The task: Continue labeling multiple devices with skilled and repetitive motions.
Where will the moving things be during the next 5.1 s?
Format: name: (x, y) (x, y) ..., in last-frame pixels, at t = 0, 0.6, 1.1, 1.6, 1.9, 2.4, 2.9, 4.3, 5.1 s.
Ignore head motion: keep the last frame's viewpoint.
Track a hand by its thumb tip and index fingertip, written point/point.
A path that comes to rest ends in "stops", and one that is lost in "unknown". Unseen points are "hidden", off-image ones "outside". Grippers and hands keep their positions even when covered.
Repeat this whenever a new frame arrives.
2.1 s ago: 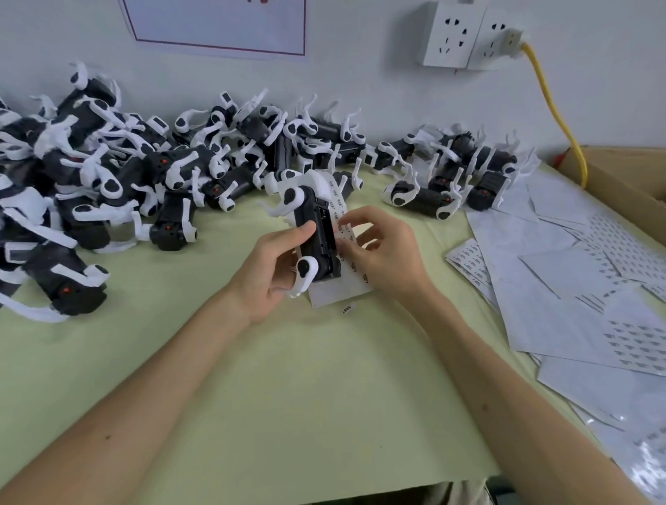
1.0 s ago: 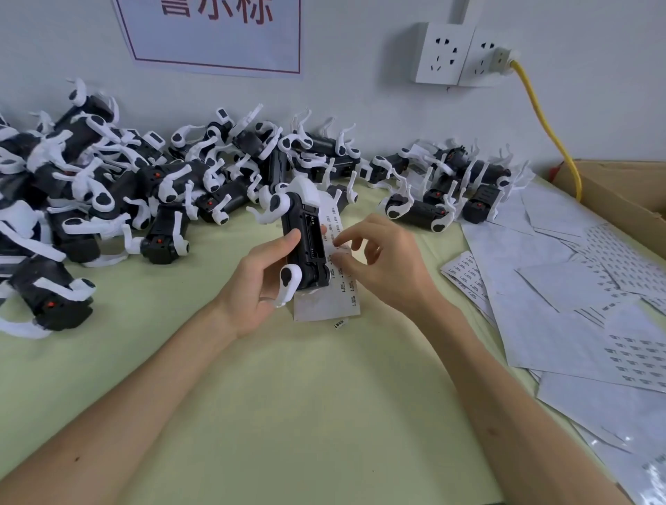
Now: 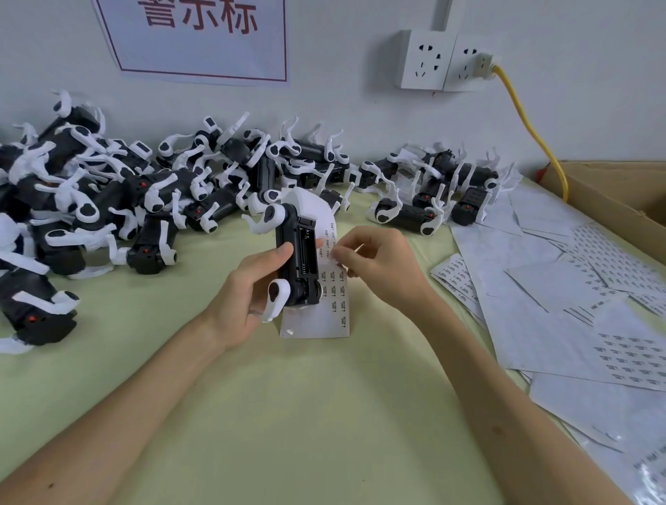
black and white robot dog toy: (298, 256) (261, 236) (291, 253) (286, 250) (294, 255) (285, 249) (279, 241) (299, 252) (296, 262)
white label sheet: (327, 274) (306, 259) (323, 264) (321, 257) (323, 251) (321, 257) (322, 265) (320, 269) (328, 259)
small white sticker: hidden (333, 243) hidden hidden hidden hidden (316, 251) hidden hidden
left hand: (297, 239)/(322, 270) (256, 226)/(276, 217) (288, 251)/(315, 248) (277, 244)/(312, 242) (284, 250)/(319, 246) (274, 240)/(313, 238) (268, 230)/(305, 225) (287, 243)/(329, 235) (297, 258)/(322, 237)
right hand: (337, 251)/(336, 259) (351, 253)/(337, 210) (329, 250)/(328, 216) (332, 251)/(325, 220) (332, 255)/(321, 223) (318, 246)/(325, 256) (322, 244)/(324, 251) (342, 212)/(339, 200) (323, 240)/(326, 249)

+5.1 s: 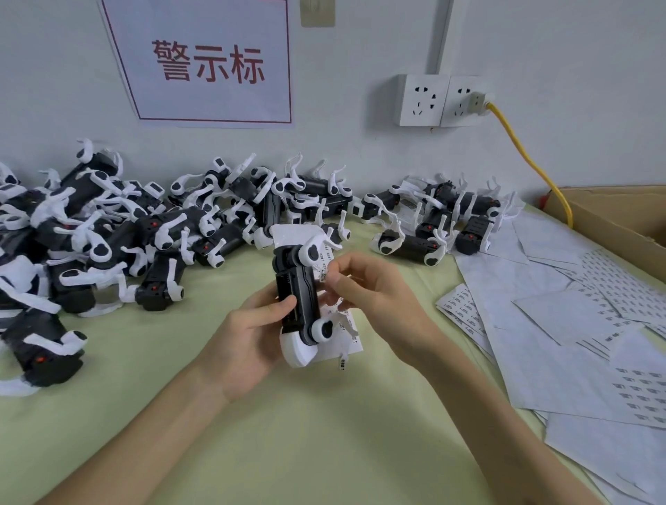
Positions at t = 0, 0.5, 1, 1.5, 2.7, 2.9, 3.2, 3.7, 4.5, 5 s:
black and white robot dog toy: (299, 300) (298, 303) (299, 305) (300, 305) (301, 306) (301, 307) (300, 307) (297, 308) (295, 315) (291, 300)
white label sheet: (331, 297) (328, 303) (329, 300) (302, 240) (299, 240) (298, 240) (298, 241) (302, 241) (298, 247) (317, 295)
small white sticker: hidden (316, 282) (315, 283) (315, 284) hidden hidden hidden hidden (307, 291) (301, 275)
left hand: (299, 296)/(325, 274) (303, 288)/(325, 277) (306, 295)/(326, 277) (307, 297)/(325, 277) (309, 299)/(323, 278) (310, 301)/(324, 277) (310, 301)/(325, 279) (292, 291)/(325, 284) (294, 296)/(326, 299) (290, 280)/(323, 288)
right hand: (326, 277)/(328, 286) (320, 281)/(318, 293) (319, 282)/(320, 294) (318, 282)/(318, 295) (319, 280)/(320, 293) (318, 281)/(322, 294) (316, 285)/(328, 302) (306, 285)/(320, 303) (312, 283)/(328, 312) (329, 287)/(322, 277)

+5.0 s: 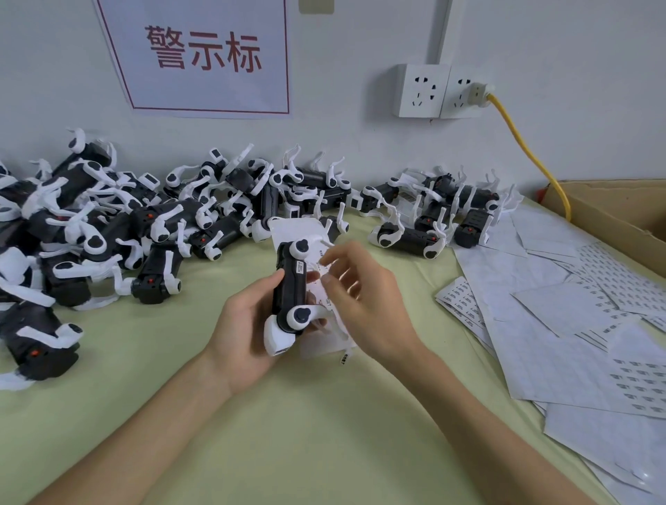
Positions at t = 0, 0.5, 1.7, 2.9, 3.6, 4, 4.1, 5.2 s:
black and white robot dog toy: (290, 292) (302, 313) hidden hidden hidden hidden hidden hidden
black and white robot dog toy: (409, 241) (409, 241) (409, 241) (349, 260) (301, 261) (312, 284) (319, 287) (298, 253)
white label sheet: (316, 287) (313, 262) (319, 285) (323, 299) (323, 312) (337, 331) (340, 343) (319, 309)
small white sticker: (300, 267) (326, 304) hidden hidden hidden hidden hidden hidden
left hand: (289, 272)/(322, 280) (288, 265)/(324, 303) (264, 253)/(309, 275) (295, 264)/(323, 267) (256, 240)/(302, 243) (302, 273)/(332, 274) (312, 281)/(339, 277) (278, 258)/(303, 254)
right hand: (328, 279)/(322, 269) (334, 260)/(317, 273) (524, 245)/(506, 239) (383, 259)/(376, 232) (333, 262)/(322, 252) (327, 280)/(337, 284) (328, 264)/(341, 285) (307, 280)/(318, 246)

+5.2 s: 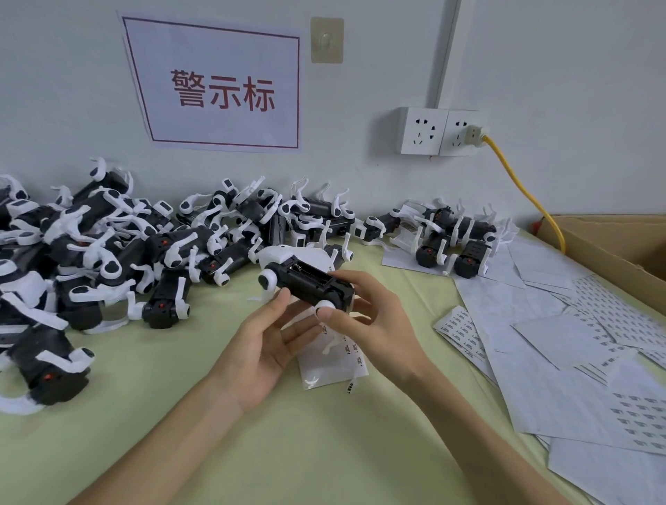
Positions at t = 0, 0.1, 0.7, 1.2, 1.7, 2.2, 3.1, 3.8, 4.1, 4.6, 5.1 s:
black and white robot dog toy: (307, 283) (317, 277) (315, 316) (301, 311) (253, 286) (279, 325) (287, 331) (255, 307) (263, 317) (275, 323) (301, 335)
white label sheet: (327, 338) (325, 332) (337, 336) (335, 326) (320, 321) (324, 315) (331, 322) (317, 324) (303, 398) stops
small white sticker: hidden hidden hidden hidden hidden hidden hidden (358, 285) (344, 297) (354, 288) (364, 280)
left hand: (288, 287)/(312, 284) (282, 284)/(306, 284) (307, 304)/(338, 320) (303, 314)/(325, 313) (251, 276)/(280, 276) (292, 315)/(312, 308) (305, 324)/(326, 332) (268, 285)/(281, 297) (269, 289)/(291, 312) (284, 297)/(307, 321) (324, 328)/(339, 327)
right hand: (317, 310)/(327, 277) (338, 296)/(339, 271) (352, 278)/(340, 277) (348, 281)/(346, 274) (346, 326)/(340, 295) (344, 307)/(342, 289) (348, 307)/(350, 318) (378, 302)/(365, 264) (352, 304)/(348, 266) (335, 294)/(349, 288) (344, 304)/(338, 301)

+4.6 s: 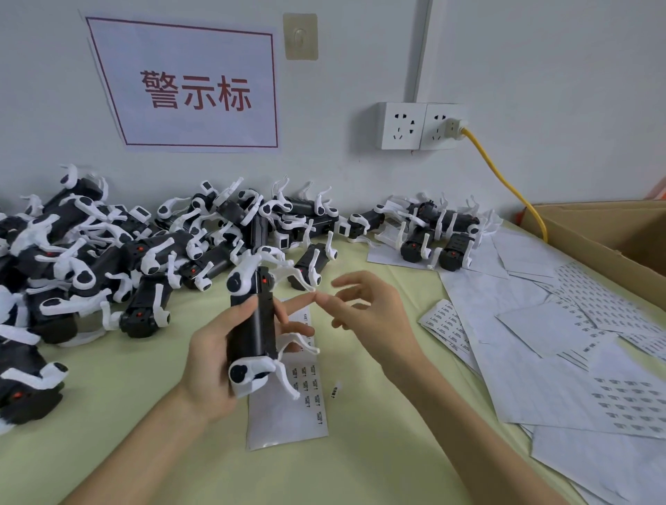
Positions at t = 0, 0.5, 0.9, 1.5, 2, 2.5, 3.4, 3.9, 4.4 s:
black and white robot dog toy: (253, 327) (277, 339) (272, 328) (293, 327) (297, 330) (297, 331) (298, 333) (297, 332) (292, 335)
small white sticker: (335, 287) (345, 279) (352, 272) (308, 306) (308, 306) hidden hidden (303, 308) hidden
left hand: (261, 299)/(286, 323) (298, 330)/(319, 327) (279, 292)/(301, 319) (277, 301)/(315, 310) (289, 304)/(317, 308) (291, 308)/(314, 303) (294, 309)/(314, 304) (290, 302)/(320, 308) (289, 305)/(327, 309)
right hand: (316, 294)/(331, 287) (326, 304)/(319, 301) (353, 276)/(350, 283) (313, 304)/(310, 316) (312, 300)/(314, 313) (313, 304)/(313, 315) (312, 305)/(314, 317) (307, 305)/(313, 324) (307, 309)/(321, 333)

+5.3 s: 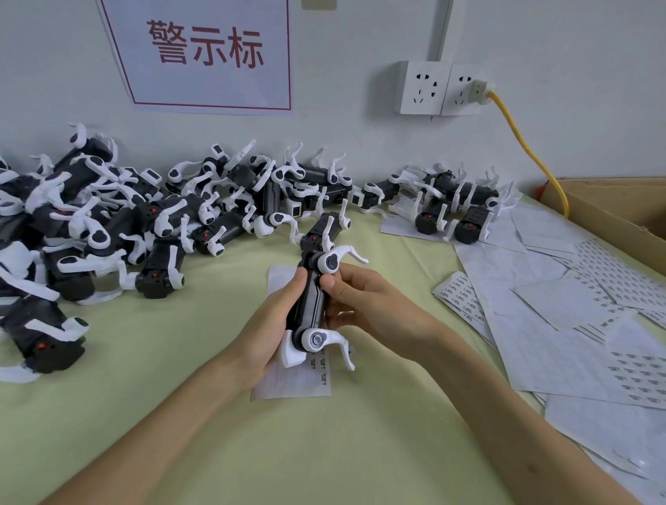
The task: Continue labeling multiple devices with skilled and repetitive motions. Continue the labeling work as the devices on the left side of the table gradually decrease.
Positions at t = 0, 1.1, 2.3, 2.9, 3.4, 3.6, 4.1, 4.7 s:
black and white robot dog toy: (309, 303) (302, 293) (343, 279) (654, 202) (583, 203) (570, 203) (570, 206) (636, 194)
white label sheet: (295, 371) (295, 371) (295, 356) (307, 341) stops
small white sticker: hidden (314, 275) (364, 274) hidden hidden hidden hidden hidden
left hand: (308, 265)/(345, 279) (296, 261)/(335, 281) (275, 249)/(331, 280) (286, 260)/(320, 286) (288, 266)/(320, 289) (289, 273)/(317, 297) (289, 284)/(314, 320) (291, 281)/(316, 312)
right hand: (322, 281)/(316, 299) (321, 295)/(325, 304) (371, 259)/(362, 288) (535, 253)/(519, 247) (524, 218)/(543, 209) (546, 218)/(586, 197) (574, 222)/(590, 203) (624, 218)/(610, 210)

